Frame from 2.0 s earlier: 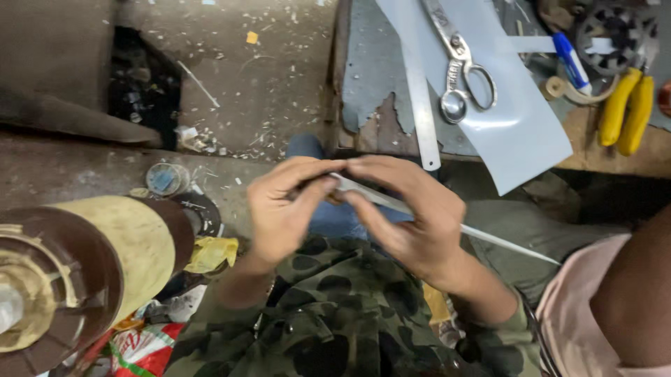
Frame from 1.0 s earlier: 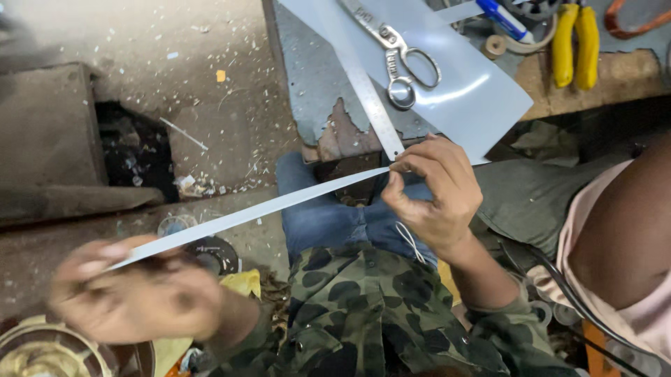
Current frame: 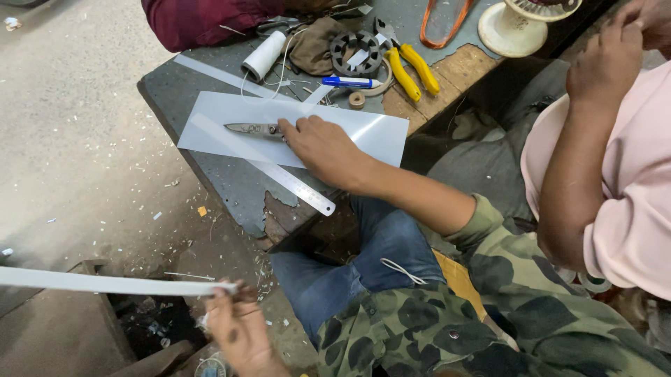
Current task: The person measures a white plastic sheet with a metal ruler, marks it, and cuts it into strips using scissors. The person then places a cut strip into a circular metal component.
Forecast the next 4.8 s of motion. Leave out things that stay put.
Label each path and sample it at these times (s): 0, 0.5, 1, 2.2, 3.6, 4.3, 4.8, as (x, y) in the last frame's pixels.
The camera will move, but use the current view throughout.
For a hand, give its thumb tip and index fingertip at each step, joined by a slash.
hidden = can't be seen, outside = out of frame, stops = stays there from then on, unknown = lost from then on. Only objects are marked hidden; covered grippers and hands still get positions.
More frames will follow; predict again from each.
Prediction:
long white plastic strip: (100, 284) (151, 219) (189, 227) (225, 217) (242, 215) (250, 220) (253, 226)
large metal scissors: (281, 132) (355, 243) (341, 261) (342, 280) (352, 279) (357, 279) (360, 276)
left hand: (218, 293)/(216, 288) (282, 268)/(274, 260) (299, 256)/(286, 246) (294, 255)/(288, 232) (297, 258)/(287, 228) (299, 259)/(285, 227) (304, 262)/(285, 225)
right hand: (303, 148)/(283, 120) (350, 267)/(338, 224) (353, 300)/(340, 244) (376, 315)/(344, 272) (379, 315)/(351, 272) (381, 315)/(348, 270) (378, 314)/(350, 264)

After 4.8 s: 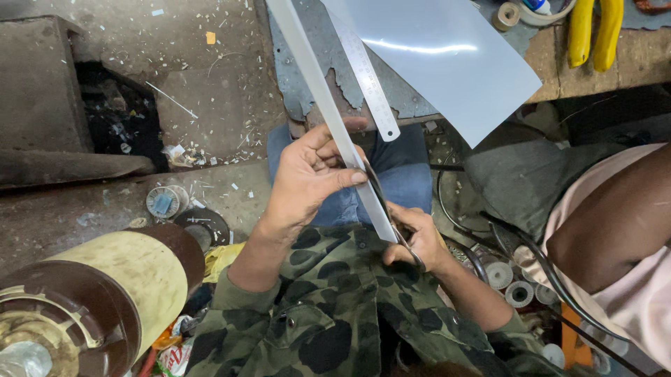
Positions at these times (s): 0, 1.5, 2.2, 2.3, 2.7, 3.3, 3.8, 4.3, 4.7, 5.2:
long white plastic strip: (327, 105) (334, 131) (343, 147) (350, 157) (361, 171) (372, 194) (380, 206) (390, 216) (396, 228) (399, 239)
large metal scissors: (392, 220) (392, 217) (390, 216) (393, 216) (395, 217) (392, 216) (396, 217) (400, 215) (407, 218) (413, 220)
left hand: (361, 176)/(360, 125) (358, 166)/(355, 124) (358, 166)/(355, 121) (360, 169)/(355, 123) (361, 171)/(357, 124) (363, 174)/(360, 128) (362, 168)/(362, 126) (365, 167)/(364, 122) (373, 171)/(375, 117) (379, 170)/(384, 100)
right hand: (384, 262)/(376, 201) (389, 261)/(376, 199) (386, 262)/(374, 200) (391, 264)/(375, 200) (393, 263)/(378, 199) (385, 260)/(377, 199) (392, 260)/(377, 197) (395, 259)/(382, 193) (404, 262)/(386, 194) (403, 258)/(389, 194)

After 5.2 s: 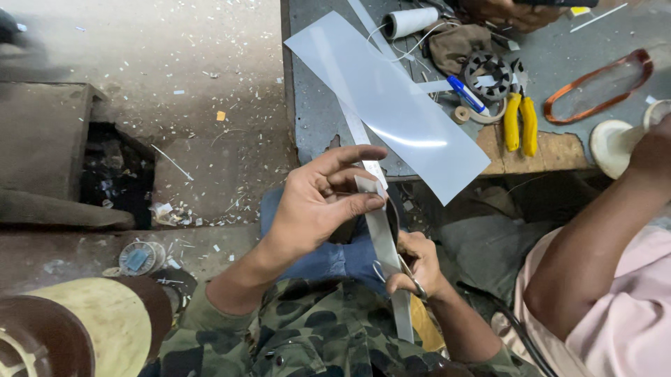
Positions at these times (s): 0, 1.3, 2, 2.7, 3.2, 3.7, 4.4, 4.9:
long white plastic strip: (388, 258) (364, 260) (335, 248) (422, 226) (429, 230) (271, 211) (190, 112) (243, 116)
large metal scissors: (397, 251) (407, 246) (422, 151) (411, 112) stops
slotted circular metal stator core: (488, 76) (488, 76) (488, 76) (488, 76) (488, 76) (488, 76) (483, 75) (424, 108)
left hand: (373, 201)/(377, 152) (373, 204)/(385, 163) (261, 197)/(259, 187) (316, 247)/(318, 233) (325, 235)/(329, 231) (228, 230)/(225, 224) (137, 207)/(145, 205) (96, 234)/(100, 228)
right hand: (388, 292)/(375, 238) (385, 289)/(384, 242) (405, 188)/(426, 145) (353, 244)/(361, 224) (358, 229)/(372, 220) (453, 176)/(464, 169) (458, 92)/(501, 54) unknown

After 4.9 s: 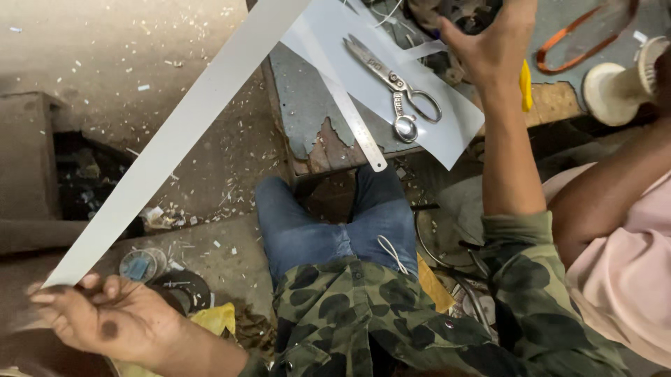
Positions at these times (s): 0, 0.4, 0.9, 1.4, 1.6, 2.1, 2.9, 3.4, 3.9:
long white plastic strip: (189, 120) (246, 126) (369, 149) (406, 119) (398, 117) (400, 116) (393, 120) stops
slotted circular metal stator core: (389, 74) (326, 133) (294, 134) (304, 136) stops
left hand: (50, 297)/(53, 287) (115, 273)/(108, 266) (212, 183)/(213, 172) (283, 128)/(285, 113) (286, 125)/(285, 110) (293, 126)/(286, 108) (290, 124)/(287, 110) (282, 120)/(279, 105) (288, 121)/(285, 105)

